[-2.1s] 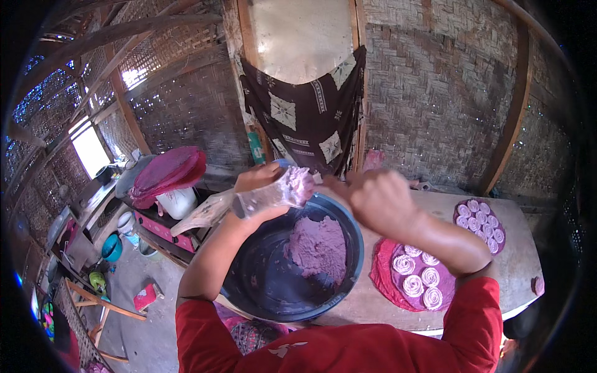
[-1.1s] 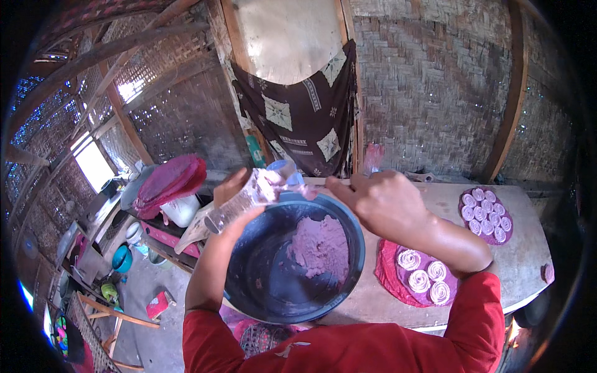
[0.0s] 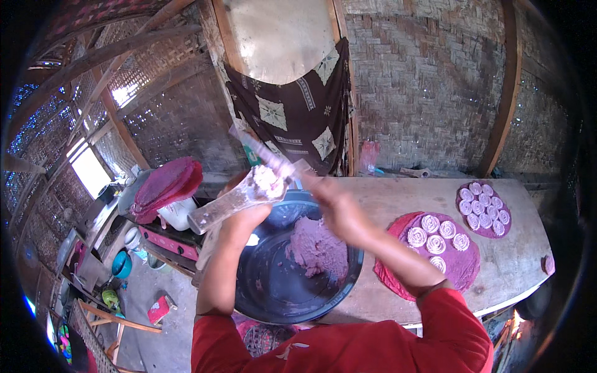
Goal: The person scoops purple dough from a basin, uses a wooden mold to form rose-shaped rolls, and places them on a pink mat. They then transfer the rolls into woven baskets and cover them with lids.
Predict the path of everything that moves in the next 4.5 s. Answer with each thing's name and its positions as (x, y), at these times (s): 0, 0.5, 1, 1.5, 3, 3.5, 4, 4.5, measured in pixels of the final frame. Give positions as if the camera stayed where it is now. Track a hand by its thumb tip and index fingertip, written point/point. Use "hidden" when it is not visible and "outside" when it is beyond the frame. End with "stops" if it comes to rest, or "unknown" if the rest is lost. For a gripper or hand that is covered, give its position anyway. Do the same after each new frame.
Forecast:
wooden dough press with brass nozzle: (252, 191) (247, 182) (230, 214) (302, 246) (469, 241) (467, 231) (468, 235) (480, 229)
wooden press plunger: (207, 247) (198, 237) (170, 150) (420, 210) (483, 222) (475, 214) (476, 220) (488, 217)
wooden-handled dough knife: (275, 163) (287, 198) (332, 225) (365, 218) stops
left hand: (270, 187)/(261, 179) (255, 175)/(249, 170) (179, 167)/(180, 163) (322, 238)/(317, 226) (441, 186)/(454, 185) (424, 185)/(439, 183) (421, 186)/(437, 185) (453, 202)/(458, 206)
right hand: (323, 200)/(301, 172) (309, 220)/(299, 206) (309, 224)/(294, 209) (428, 225)/(403, 202) (503, 234)/(479, 258) (495, 230)/(485, 245) (498, 237)/(488, 252) (506, 239)/(494, 250)

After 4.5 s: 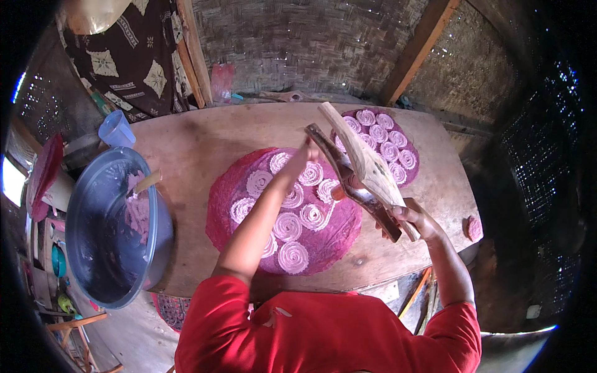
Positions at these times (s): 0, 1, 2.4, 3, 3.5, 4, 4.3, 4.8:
wooden dough press with brass nozzle: (353, 185) (364, 184) (358, 197) (377, 191) (381, 185) (374, 201) (341, 220) (333, 225)
wooden press plunger: (368, 168) (385, 171) (370, 183) (388, 174) (396, 173) (395, 185) (353, 205) (345, 210)
left hand: (316, 137)/(329, 142) (311, 197)/(305, 185) (302, 120)/(320, 124) (350, 164)/(353, 175) (337, 195)/(335, 189) (296, 143)/(332, 139) (274, 134)/(302, 147) (264, 151)/(283, 160)
right hand: (397, 209)/(379, 217) (407, 222)/(385, 217) (398, 198)/(389, 229) (413, 201)/(401, 221) (415, 202)/(401, 218) (420, 223)/(400, 237) (383, 215)/(366, 246) (374, 218)/(370, 253)

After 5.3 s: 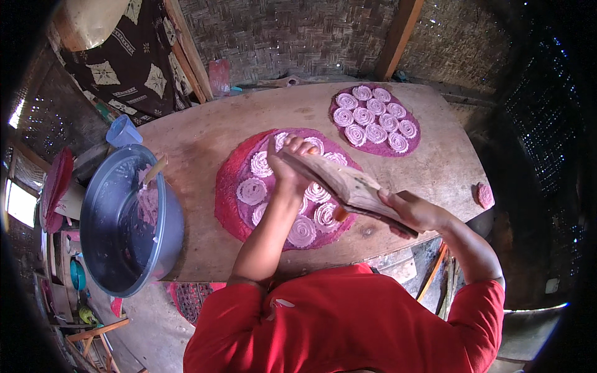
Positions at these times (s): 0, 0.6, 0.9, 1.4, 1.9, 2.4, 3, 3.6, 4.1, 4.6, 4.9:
wooden dough press with brass nozzle: (345, 202) (358, 181) (356, 175) (362, 171) (306, 108) (302, 104) stops
wooden press plunger: (353, 186) (365, 164) (366, 159) (372, 156) (289, 107) stops
purple mesh mat with dough rosettes: (297, 190) (297, 190) (297, 190) (297, 190) (297, 190) (297, 190) (299, 191) (301, 187) (417, 167) (436, 179) (436, 179)
left hand: (267, 135)/(283, 144) (323, 170)/(334, 179) (321, 180)/(324, 181) (320, 216)/(316, 207) (233, 209)/(225, 216) (234, 218)/(230, 216) (244, 210)/(239, 208) (244, 200)/(239, 196) (371, 153)/(368, 152) (374, 165)/(371, 162) (295, 229)/(292, 237)
right hand: (382, 189)/(389, 228) (393, 179)/(389, 206) (392, 177)/(386, 203) (396, 175)/(389, 199) (309, 124)/(328, 103) (341, 132)/(343, 132) (347, 160)/(351, 160) (350, 149)/(351, 146) (468, 155)/(469, 155) (471, 173)/(470, 172) (397, 161)/(398, 167)

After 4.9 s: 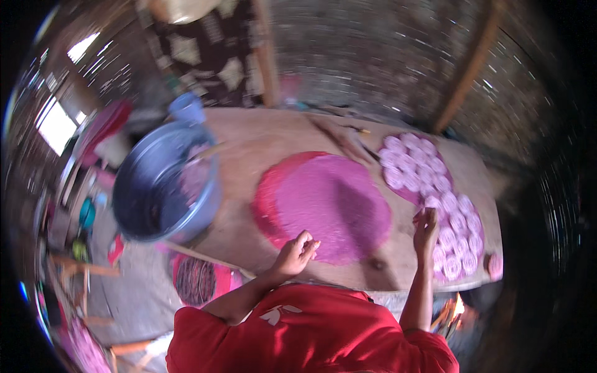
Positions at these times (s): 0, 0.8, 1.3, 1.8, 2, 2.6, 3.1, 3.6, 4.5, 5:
left hand: (316, 242)/(311, 248) outside unknown
right hand: (423, 210)/(422, 216) (147, 360)/(152, 357) outside unknown

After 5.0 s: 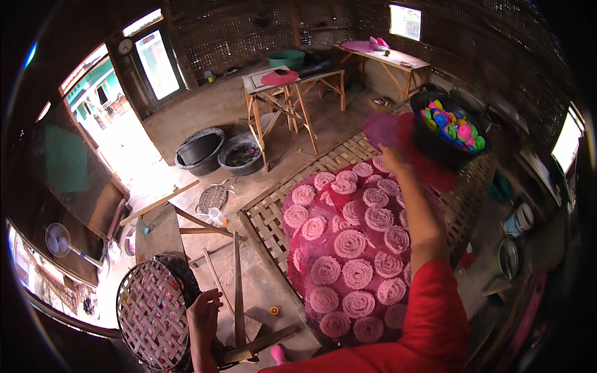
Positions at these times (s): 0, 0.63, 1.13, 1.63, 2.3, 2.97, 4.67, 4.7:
round woven bamboo tray: (154, 315) (154, 315) (167, 314) (165, 291) (220, 220) (211, 224) stops
left hand: (215, 303)/(216, 293) (198, 315)/(197, 305) (142, 351)/(132, 348) (121, 346)/(116, 336) (137, 352)/(127, 344) (168, 361)/(150, 348) unknown
right hand: (382, 154)/(380, 152) (355, 192)/(352, 190) (197, 275)/(201, 271) (192, 257)/(187, 254) (249, 232)/(255, 225) (183, 291)/(174, 273) outside outside

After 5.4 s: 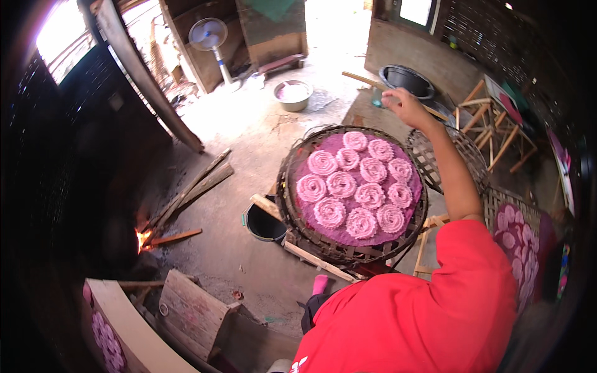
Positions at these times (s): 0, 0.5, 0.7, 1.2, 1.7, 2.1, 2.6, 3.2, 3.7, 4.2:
pink mesh mat with rosettes: (354, 188) (352, 188) (353, 188) (351, 188) (349, 185) (461, 192) (511, 236) stops
round woven bamboo tray: (353, 196) (353, 196) (353, 196) (353, 196) (353, 196) (353, 196) (353, 196) (355, 192) (399, 154) (455, 161)
small orange cup: hidden hidden hidden hidden hidden hidden hidden hidden (314, 151) (319, 163)
left hand: (246, 342)/(238, 345) (234, 255)/(229, 249) (289, 183)/(283, 175) (297, 161)/(292, 161) (303, 158)/(296, 143) (445, 138)/(442, 123) (445, 161)/(444, 144) (283, 215)/(269, 202) (314, 156)/(292, 132) (320, 176)/(315, 150)
right hand: (383, 100)/(385, 95) (412, 179)/(419, 178) (412, 182)/(419, 179) (410, 182)/(410, 181) (410, 178)/(409, 176) (512, 210)/(509, 208) (507, 254)/(505, 251) (410, 207)/(420, 199) (465, 179)/(461, 170) (485, 185)/(493, 189)

